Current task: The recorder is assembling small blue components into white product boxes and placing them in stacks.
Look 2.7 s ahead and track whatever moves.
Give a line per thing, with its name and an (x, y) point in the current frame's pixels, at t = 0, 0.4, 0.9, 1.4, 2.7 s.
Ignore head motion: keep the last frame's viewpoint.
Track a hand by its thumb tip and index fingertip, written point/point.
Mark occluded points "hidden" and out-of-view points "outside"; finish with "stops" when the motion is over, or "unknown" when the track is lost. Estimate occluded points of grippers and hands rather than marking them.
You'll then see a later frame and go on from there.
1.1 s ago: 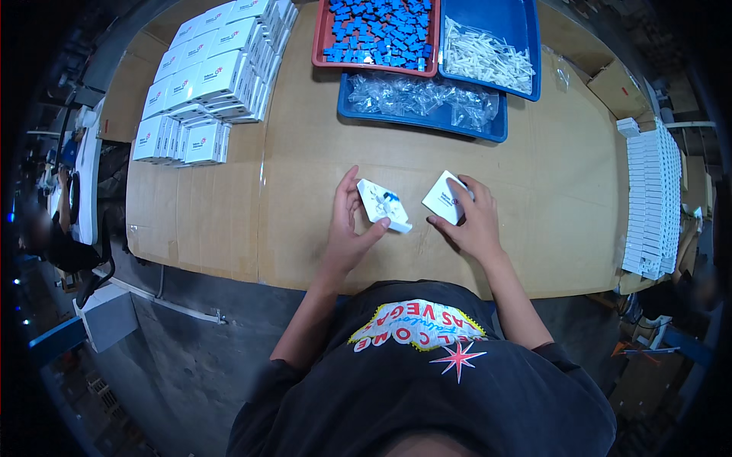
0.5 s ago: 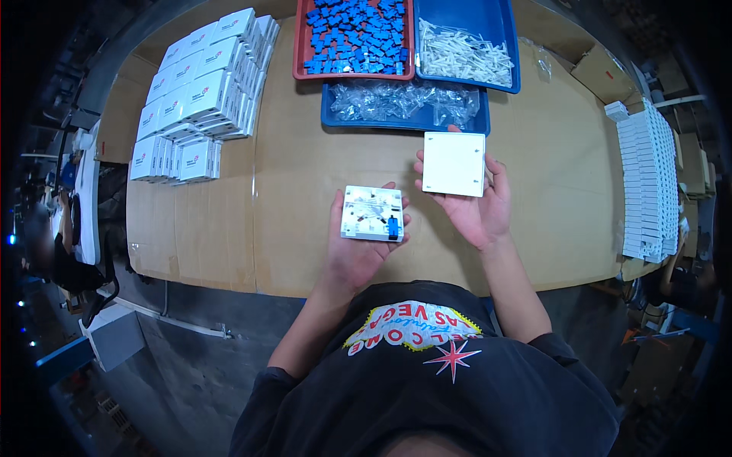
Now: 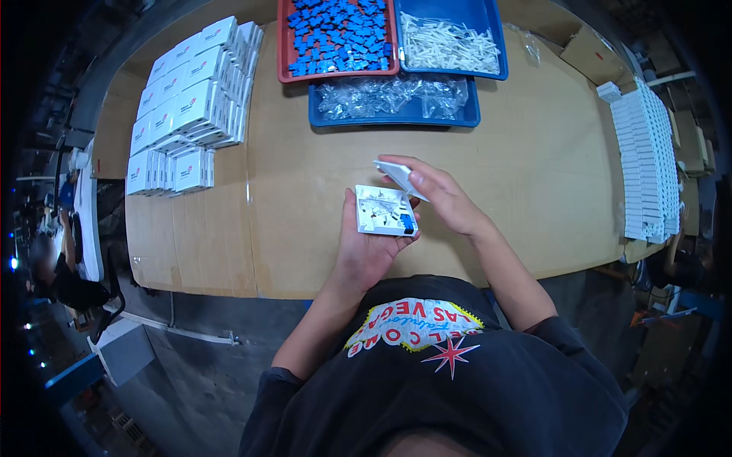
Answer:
white square box lid with logo: (399, 178) (389, 184) (388, 198) (388, 197) (382, 202)
right hand: (413, 169)/(388, 155) (396, 191)/(375, 174) (391, 199)/(372, 190) (387, 191)/(369, 189) (380, 209)/(365, 190)

